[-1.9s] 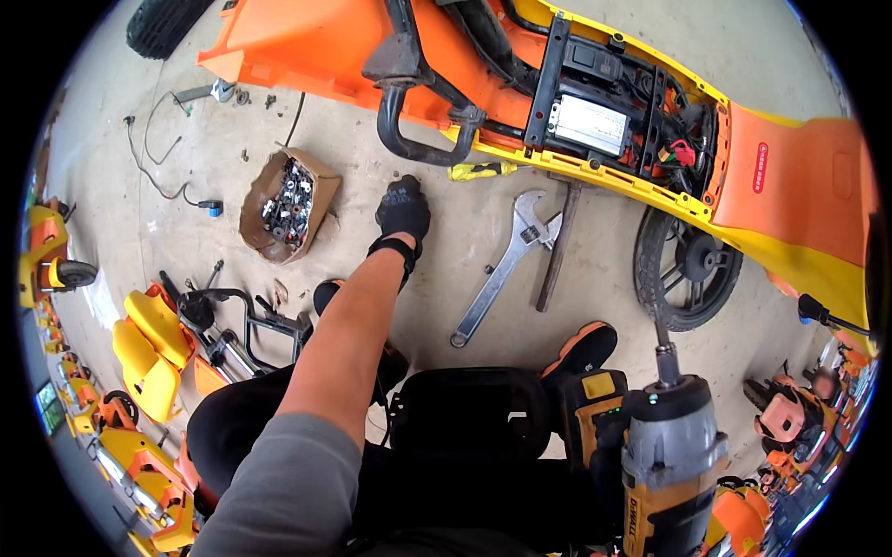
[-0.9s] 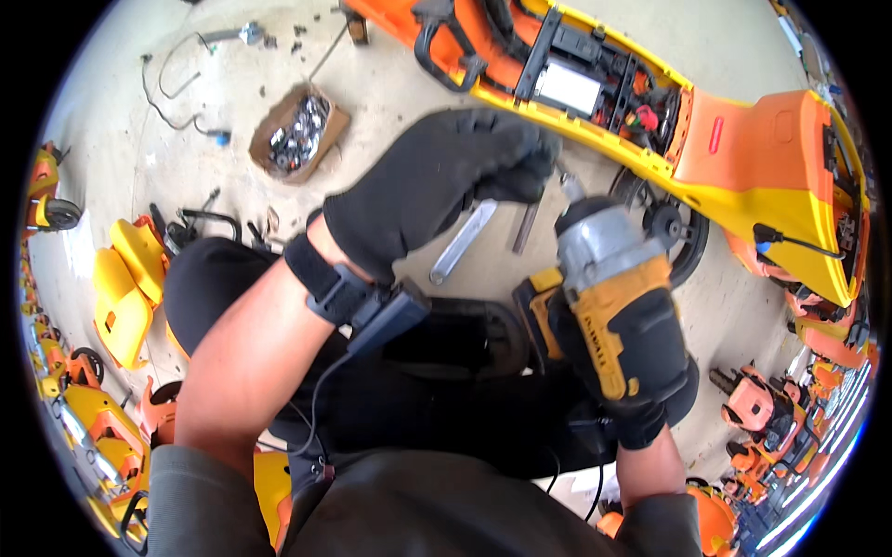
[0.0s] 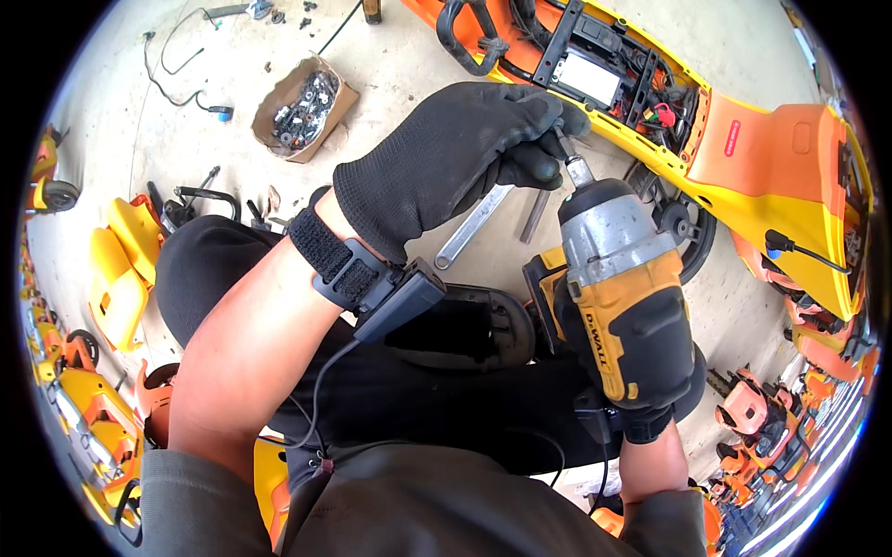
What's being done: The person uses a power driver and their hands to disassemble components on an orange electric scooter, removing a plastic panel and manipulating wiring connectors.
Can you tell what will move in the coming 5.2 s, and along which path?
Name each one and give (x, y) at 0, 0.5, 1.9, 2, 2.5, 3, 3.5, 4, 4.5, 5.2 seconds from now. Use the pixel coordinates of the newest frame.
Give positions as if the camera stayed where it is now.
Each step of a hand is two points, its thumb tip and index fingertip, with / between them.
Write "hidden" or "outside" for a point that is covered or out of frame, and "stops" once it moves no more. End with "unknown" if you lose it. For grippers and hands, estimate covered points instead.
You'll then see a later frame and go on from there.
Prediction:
yellow and black DeWalt impact driver: (623, 292) (620, 293) (485, 207) (471, 177) (465, 130) (473, 112) (461, 114) (463, 127) (465, 121) (452, 123)
left hand: (544, 100)/(574, 129) (552, 99)/(572, 131) (469, 58)/(497, 81) (455, 39)/(483, 61) (472, 35)/(489, 38) (470, 30)/(474, 25) (465, 23)/(462, 18) (455, 7)/(451, 9) (446, 4)/outside (441, 30)/(466, 12)
right hand: (580, 328)/(604, 285) (611, 331)/(622, 289) (514, 196)/(478, 181) (469, 190)/(463, 164) (444, 171)/(456, 120) (459, 148)/(469, 105) (443, 157)/(476, 91) (443, 167)/(479, 108) (446, 160)/(493, 99) (438, 160)/(472, 104)

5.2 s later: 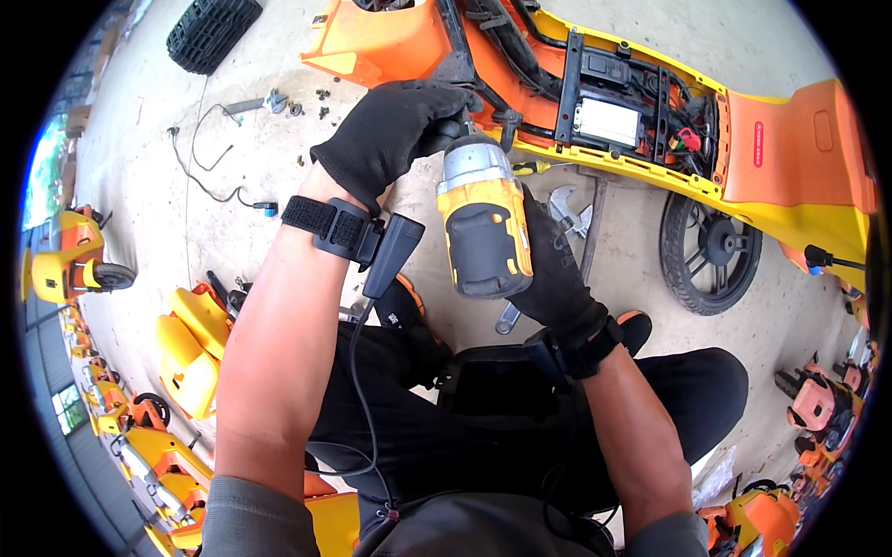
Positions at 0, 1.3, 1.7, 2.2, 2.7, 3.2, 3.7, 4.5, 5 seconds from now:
yellow and black DeWalt impact driver: (484, 219) (477, 211) (475, 205) (480, 206) (473, 200) (472, 196) (475, 194) (465, 199) (477, 184)
left hand: (450, 129)/(468, 100) (435, 139)/(464, 104) (439, 116)/(467, 101) (467, 113)/(469, 108) (466, 99)/(455, 99) (466, 95)/(454, 104) (449, 101)/(439, 126) (444, 153)/(462, 118) (504, 194)/(480, 178)
right hand: (478, 258)/(498, 195) (476, 244)/(505, 182) (476, 239)/(504, 179) (472, 240)/(495, 190) (469, 239)/(499, 176) (470, 233)/(499, 173) (472, 231)/(495, 175) (459, 229)/(492, 165) (479, 199)/(467, 175)

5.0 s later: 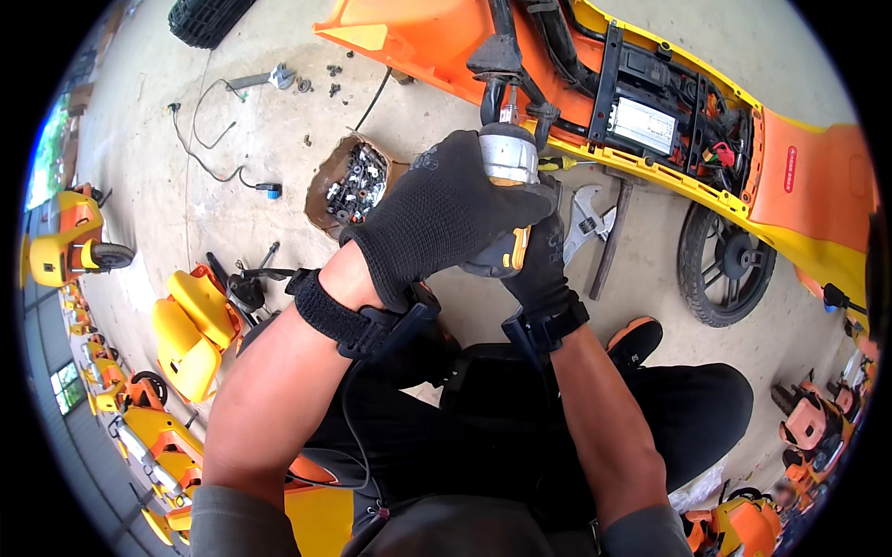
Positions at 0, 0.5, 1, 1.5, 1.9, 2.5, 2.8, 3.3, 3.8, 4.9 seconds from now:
yellow and black DeWalt impact driver: (510, 184) (514, 184) (511, 183) (509, 182) (508, 181) (509, 181) (510, 180) (511, 179) (511, 179) (623, 241)
left hand: (549, 206)/(519, 181) (540, 223)/(499, 176) (536, 219)/(481, 168) (537, 220)/(481, 168) (537, 219)/(481, 168) (535, 219)/(480, 162) (537, 218)/(474, 161) (539, 215)/(479, 164) (539, 218)/(482, 158) (465, 201)/(443, 195)
right hand: (512, 202)/(499, 172) (503, 204)/(504, 178) (496, 198)/(499, 172) (535, 185)/(496, 172) (522, 189)/(495, 176) (530, 181)/(493, 167) (531, 180)/(496, 168) (535, 179)/(498, 166) (533, 182)/(499, 166) (577, 266)/(592, 241)

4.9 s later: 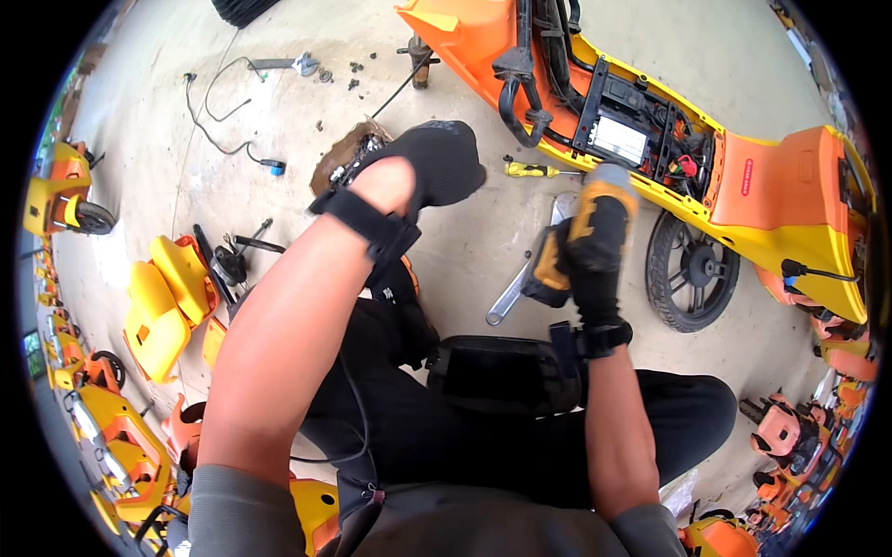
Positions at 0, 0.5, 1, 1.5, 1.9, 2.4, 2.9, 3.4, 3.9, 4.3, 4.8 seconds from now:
yellow and black DeWalt impact driver: (596, 227) (747, 320) (694, 301) (674, 294) (655, 294) (637, 292) (589, 322) (578, 345) (581, 337) (582, 331) (551, 335)
left hand: (474, 165)/(454, 164) (468, 181)/(465, 179) (501, 165)/(496, 166) (508, 170)/(502, 171) (508, 181)/(508, 183) (517, 193)/(512, 193) (536, 164)/(559, 162) (543, 201)/(569, 199) (537, 199)/(565, 198) (535, 196)/(566, 197) (530, 202)/(555, 201)
right hand: (556, 249)/(570, 227) (741, 329)/(728, 275) (696, 280)/(666, 263) (682, 275)/(646, 261) (671, 273)/(630, 260) (656, 282)/(603, 274) (620, 316)/(567, 301) (611, 339)/(561, 327) (578, 371)/(564, 327) (573, 371)/(567, 327) (555, 349)/(537, 308)

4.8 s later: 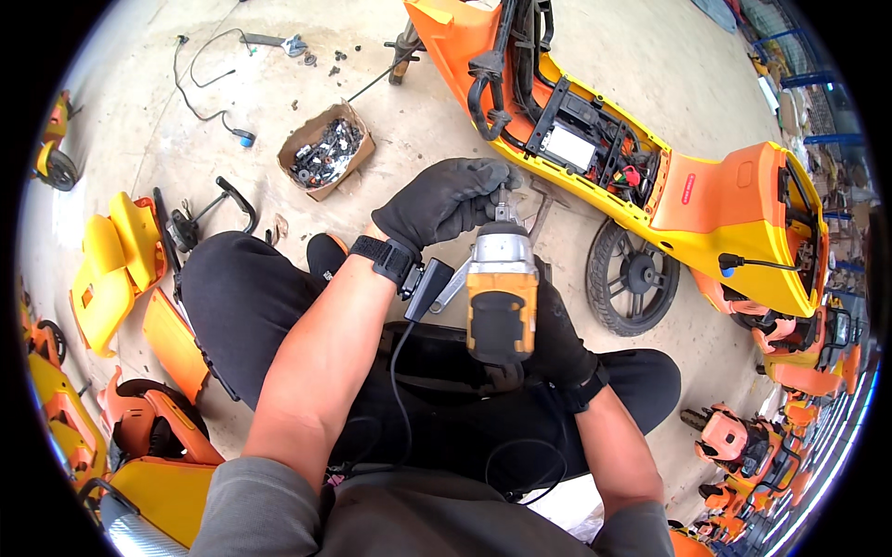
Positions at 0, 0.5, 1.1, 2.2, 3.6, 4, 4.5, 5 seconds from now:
yellow and black DeWalt impact driver: (502, 292) (470, 260) (448, 214) (459, 189) (454, 182) (461, 174) stops
left hand: (492, 171)/(513, 177) (470, 161)/(488, 167) (466, 144)/(475, 152) (480, 138)/(489, 142) (466, 136)/(460, 143) (470, 193)/(458, 189) (465, 193)/(452, 191) (468, 195)/(446, 188)
right hand: (506, 305)/(490, 268) (468, 281)/(473, 246) (449, 225)/(460, 206) (471, 203)/(483, 181) (463, 194)/(477, 176) stops

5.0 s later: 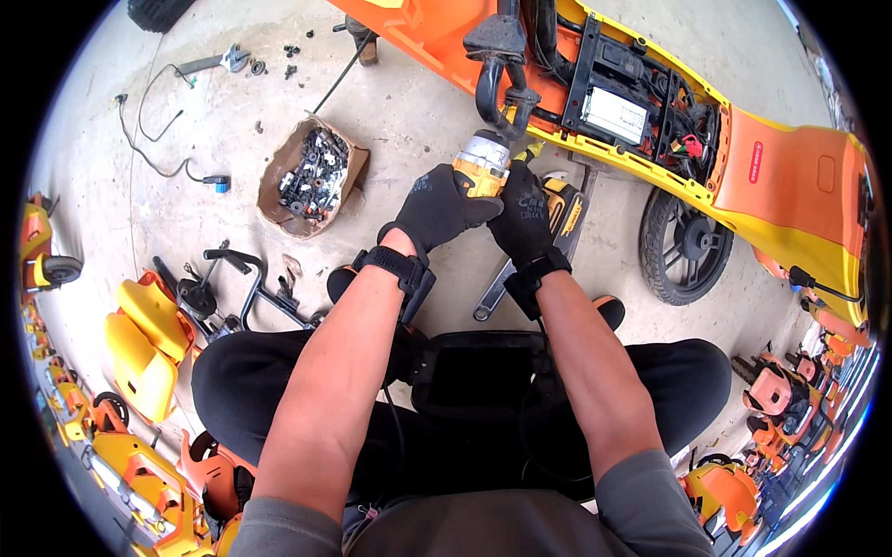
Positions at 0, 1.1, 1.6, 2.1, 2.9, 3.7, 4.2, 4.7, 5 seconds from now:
yellow and black DeWalt impact driver: (481, 173) (482, 170) (481, 169) (479, 168) (479, 169) (474, 169) (471, 167) (474, 168) (467, 156)
left hand: (496, 210)/(466, 195) (493, 205)/(471, 196) (493, 205)/(472, 194) (493, 204)/(476, 190) (489, 205)/(473, 190) (487, 204)/(474, 189) (486, 199)/(473, 187) (476, 189)/(474, 184) (478, 191)/(461, 181)
right hand: (486, 195)/(503, 171) (487, 197)/(501, 169) (486, 198)/(502, 171) (486, 195)/(503, 171) (486, 195)/(502, 170) (481, 197)/(500, 172) (473, 196)/(494, 173) (477, 202)/(504, 167) (453, 196)/(482, 167)

